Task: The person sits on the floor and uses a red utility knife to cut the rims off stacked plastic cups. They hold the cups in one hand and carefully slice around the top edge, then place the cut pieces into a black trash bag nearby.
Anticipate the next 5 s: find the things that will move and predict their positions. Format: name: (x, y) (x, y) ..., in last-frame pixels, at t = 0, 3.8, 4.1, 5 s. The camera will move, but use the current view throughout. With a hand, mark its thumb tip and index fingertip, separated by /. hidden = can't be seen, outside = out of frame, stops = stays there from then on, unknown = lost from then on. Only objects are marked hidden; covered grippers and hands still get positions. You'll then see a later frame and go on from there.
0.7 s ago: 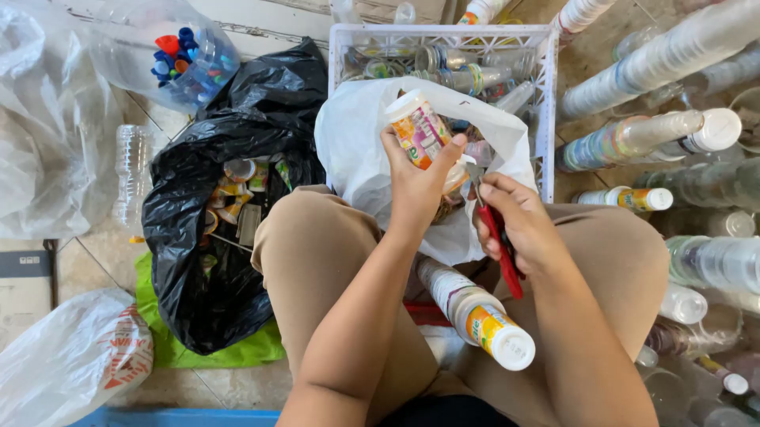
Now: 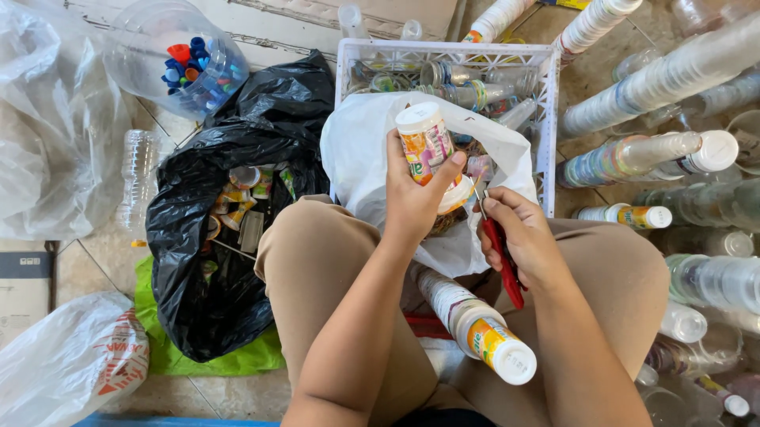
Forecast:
red utility knife: (499, 246) hidden (613, 273) (477, 251)
left hand: (463, 157)/(426, 128) (445, 134)/(398, 121) (435, 150)/(409, 126) (463, 163)/(426, 130)
right hand: (492, 201)/(479, 206) (632, 218)/(592, 214) (593, 200)/(556, 200) (476, 207)/(463, 216)

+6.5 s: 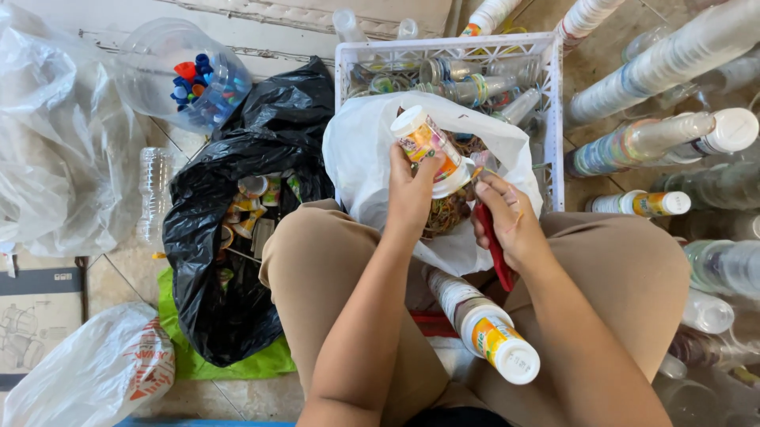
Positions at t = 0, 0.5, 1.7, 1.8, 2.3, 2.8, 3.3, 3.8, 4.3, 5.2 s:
red utility knife: (490, 234) (487, 242) (483, 244) (484, 242) (482, 238) (488, 233) (490, 226) (475, 190) (473, 226) (484, 245)
white plastic cup with orange and purple label: (429, 149) (426, 157) (415, 154) (421, 156) (421, 157) (422, 159) (377, 177) (392, 188) (401, 178) (414, 181)
left hand: (441, 156)/(423, 141) (438, 158)/(416, 149) (433, 154)/(407, 148) (436, 155)/(410, 149) (436, 156)/(409, 148) (437, 159)/(408, 150) (395, 174)/(369, 173) (403, 186)/(383, 175) (408, 176)/(390, 149) (425, 181)/(406, 176)
right hand: (482, 183)/(470, 195) (479, 189)/(468, 202) (475, 195)/(464, 206) (475, 191)/(464, 203) (483, 187)/(468, 205) (475, 185)/(474, 214) (467, 189)/(474, 212) (438, 204)/(484, 174) (460, 203)/(452, 213) (466, 208)/(461, 223)

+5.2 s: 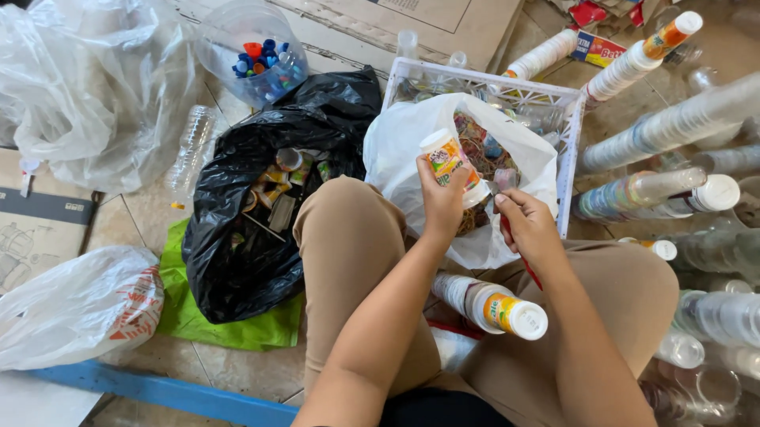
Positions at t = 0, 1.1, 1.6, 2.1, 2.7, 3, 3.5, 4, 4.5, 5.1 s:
red utility knife: (511, 235) (503, 235) (502, 232) (497, 240) (512, 201) (522, 206) (542, 190) (538, 175) (570, 227) (567, 244)
white plastic cup with orange and purple label: (452, 166) (451, 163) (446, 162) (446, 168) (459, 175) (461, 170) (471, 174) (459, 162) (462, 210) (465, 206)
left hand: (463, 168)/(444, 161) (464, 166)/(441, 159) (463, 165)/(438, 156) (462, 164)/(436, 161) (462, 161)/(456, 168) (464, 160)/(454, 169) (446, 147)/(475, 156) (466, 164)/(467, 147) (472, 242)/(431, 182) (465, 220)/(444, 169)
right hand: (501, 198)/(492, 211) (497, 201)/(489, 210) (496, 201)/(488, 211) (489, 205)/(481, 212) (483, 199)/(494, 199) (498, 186)/(504, 192) (526, 199)/(535, 200) (545, 166)/(528, 172) (537, 226)/(534, 219) (520, 238)/(529, 230)

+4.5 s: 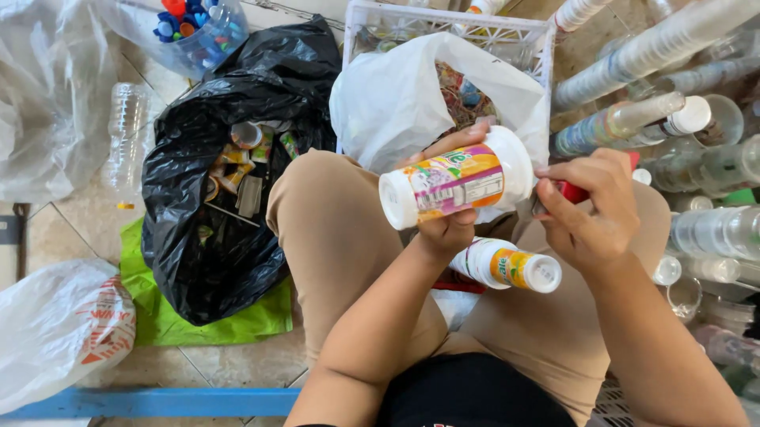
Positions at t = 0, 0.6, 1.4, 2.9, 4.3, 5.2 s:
red utility knife: (574, 190) (571, 209) (571, 151) (535, 176) (539, 164) (559, 167)
white plastic cup with orange and purple label: (455, 180) (457, 174) (489, 157) (536, 297) stops
white plastic cup with orange and purple label: hidden hidden hidden hidden (300, 135) (511, 128)
left hand: (471, 217)/(420, 151) (460, 192)/(430, 134) (454, 131)/(507, 137) (249, 215)/(245, 209) (278, 165)/(272, 134) (487, 121)/(484, 115)
right hand: (536, 191)/(533, 184) (518, 205)/(528, 196) (517, 168)/(536, 136) (518, 162)/(516, 169) (516, 165)/(510, 147) (544, 142)/(551, 141)

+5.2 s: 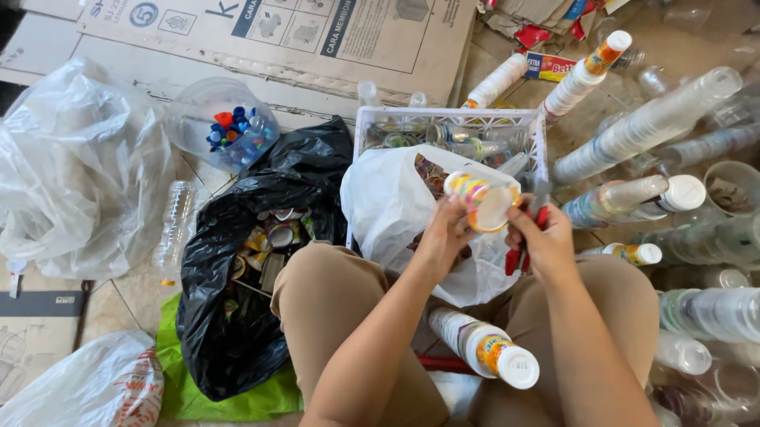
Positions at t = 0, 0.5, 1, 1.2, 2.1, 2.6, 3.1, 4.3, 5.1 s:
red utility knife: (530, 228) (513, 214) (538, 213) (631, 236) (691, 251) (456, 193) (506, 199) (528, 211) (511, 213)
white plastic cup with orange and purple label: (480, 198) (442, 189) (484, 182) (560, 174) (621, 159) (396, 142) (421, 170) (465, 163) (457, 172)
left hand: (455, 195)/(456, 188) (439, 170)/(440, 179) (478, 160)/(487, 167) (554, 146)/(543, 159) (616, 115)/(634, 128) (356, 118)/(393, 120) (389, 155)/(422, 153) (447, 146)/(440, 143) (430, 144)/(439, 149)
right hand: (511, 207)/(518, 205) (501, 210)/(501, 208) (532, 213)/(525, 208) (611, 228)/(610, 211) (657, 238)/(688, 209) (430, 194)/(429, 172) (509, 155)/(489, 157) (514, 199)/(510, 198) (498, 201)/(493, 207)

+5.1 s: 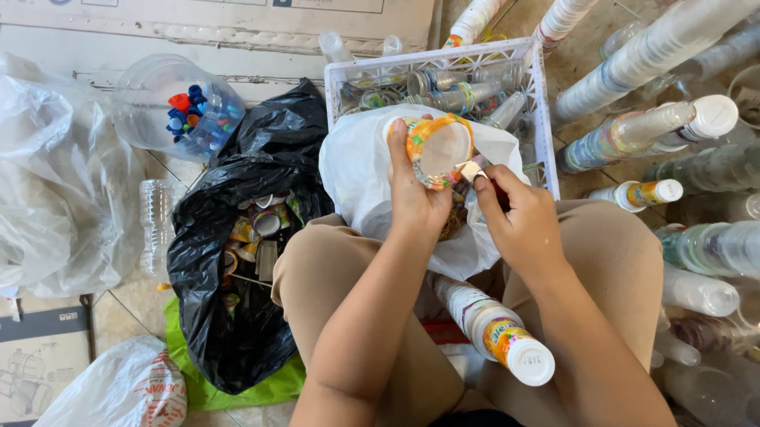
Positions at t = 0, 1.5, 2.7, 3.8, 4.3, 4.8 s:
red utility knife: (495, 190) (467, 202) (488, 195) (461, 209) (462, 217) (474, 245)
white plastic cup with orange and purple label: (435, 148) (409, 138) (422, 155) (406, 153) (406, 154) (412, 177)
left hand: (400, 122)/(414, 124) (383, 118)/(376, 126) (410, 126)/(375, 124) (394, 134)/(352, 139) (397, 136)/(350, 139) (426, 162)/(360, 169)
right hand: (480, 178)/(476, 185) (461, 190)/(449, 195) (474, 190)/(469, 173) (463, 201)/(447, 194) (455, 194)/(444, 202) (447, 199)/(459, 235)

